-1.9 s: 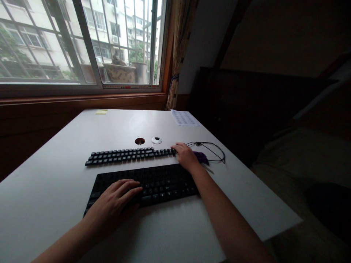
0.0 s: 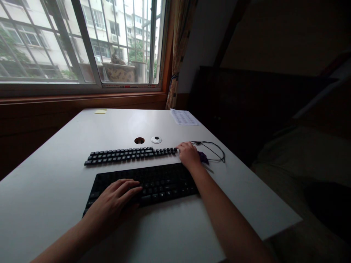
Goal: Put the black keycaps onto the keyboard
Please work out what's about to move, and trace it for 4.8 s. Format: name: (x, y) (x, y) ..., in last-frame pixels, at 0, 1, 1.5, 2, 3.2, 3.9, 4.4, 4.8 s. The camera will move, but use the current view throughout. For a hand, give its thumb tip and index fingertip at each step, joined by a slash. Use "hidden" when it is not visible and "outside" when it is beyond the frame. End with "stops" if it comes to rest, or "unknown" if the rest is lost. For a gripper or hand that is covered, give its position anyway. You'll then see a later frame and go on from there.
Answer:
wire keycap puller: hidden hidden hidden hidden (216, 168) (219, 174) (221, 178) (222, 178)
left hand: (136, 202)/(143, 190) (136, 202)/(143, 190) (136, 203)/(143, 190) (135, 203)/(143, 190) (136, 203)/(142, 191) (111, 187)/(125, 175) (104, 183)/(119, 170) (107, 185)/(122, 172)
right hand: (180, 151)/(176, 150) (179, 152)/(174, 150) (182, 150)/(176, 147) (189, 147)/(183, 144) (217, 158)/(211, 164) (218, 163)/(215, 171) (225, 168)/(218, 176) (227, 168)/(219, 177)

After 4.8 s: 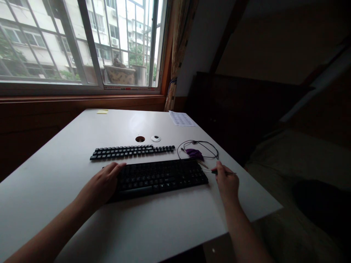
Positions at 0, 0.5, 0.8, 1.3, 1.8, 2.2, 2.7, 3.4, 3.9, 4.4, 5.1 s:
wire keycap puller: (215, 172) (215, 173) (215, 172) (216, 171) (212, 169) (210, 166) (209, 165) (204, 158) (201, 155) (203, 156) (208, 159)
left hand: (113, 176)/(126, 165) (119, 178)/(130, 168) (121, 178)/(130, 170) (122, 180)/(132, 170) (120, 180)/(132, 171) (121, 182)/(133, 174) stops
right hand: (219, 162)/(212, 171) (218, 163)/(212, 171) (218, 163)/(212, 171) (217, 163)/(211, 169) (206, 163)/(205, 171) (204, 160)/(204, 168) (206, 160)/(203, 165) (197, 153)/(200, 163) (196, 155)/(197, 160) (198, 156)/(199, 162) (202, 157)/(204, 165)

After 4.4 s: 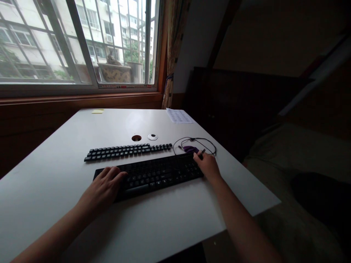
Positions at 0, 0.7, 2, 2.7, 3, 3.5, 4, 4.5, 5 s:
black keyboard: (149, 176) (149, 176) (148, 177) (149, 178) (150, 178) (153, 183) stops
wire keycap puller: (200, 153) (205, 156) (210, 155) (211, 156) (208, 155) (173, 148) (161, 155) (158, 159) (157, 160)
long black keycap: hidden (191, 155) (190, 157) (190, 157) (187, 157) (160, 158) (148, 164) (143, 167) (140, 168)
left hand: (119, 181)/(127, 174) (119, 182)/(127, 175) (118, 182)/(128, 176) (119, 182)/(128, 175) (121, 183)/(130, 177) (124, 186)/(131, 180) stops
right hand: (195, 153)/(196, 159) (199, 154)/(201, 162) (204, 150)/(203, 158) (203, 151)/(202, 159) (200, 150)/(200, 158) (164, 145)/(166, 154) (153, 153)/(155, 162) (149, 158)/(151, 166) (148, 161)/(146, 163)

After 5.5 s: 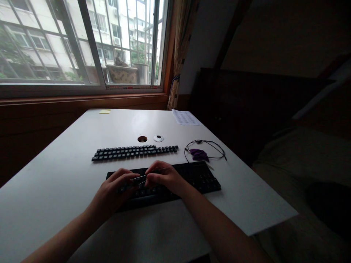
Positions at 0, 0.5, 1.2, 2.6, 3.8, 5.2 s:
wire keycap puller: (140, 178) (142, 180) (143, 176) (135, 179) (158, 160) (147, 186)
long black keycap: (126, 185) (124, 186) (129, 175) (123, 175) (125, 171) (136, 187)
left hand: (135, 185)/(139, 176) (134, 187)/(137, 181) (128, 179)/(130, 170) (132, 184)/(130, 169) (125, 173)/(125, 167) (131, 188)/(136, 169)
right hand: (148, 177)/(148, 173) (148, 178)/(147, 175) (148, 178)/(146, 175) (139, 186)/(136, 177) (160, 158)/(159, 160) (139, 199)/(135, 182)

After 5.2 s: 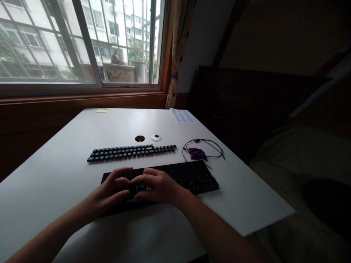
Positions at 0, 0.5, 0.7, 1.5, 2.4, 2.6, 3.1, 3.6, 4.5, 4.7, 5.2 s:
long black keycap: (132, 188) (177, 153) (180, 154) (180, 155) (178, 151) (178, 151) (178, 151) (178, 151) hidden hidden hidden
left hand: (127, 189)/(132, 169) (124, 183)/(129, 180) (124, 182)/(129, 181) (125, 182)/(129, 182) (125, 184)/(130, 182) stops
right hand: (136, 200)/(132, 183) (178, 156)/(176, 150) (181, 157)/(179, 151) (183, 154)/(181, 153) (180, 155)/(178, 152) (180, 155)/(178, 150) (180, 157)/(176, 151) (180, 157)/(176, 151) (181, 155)/(174, 149) stops

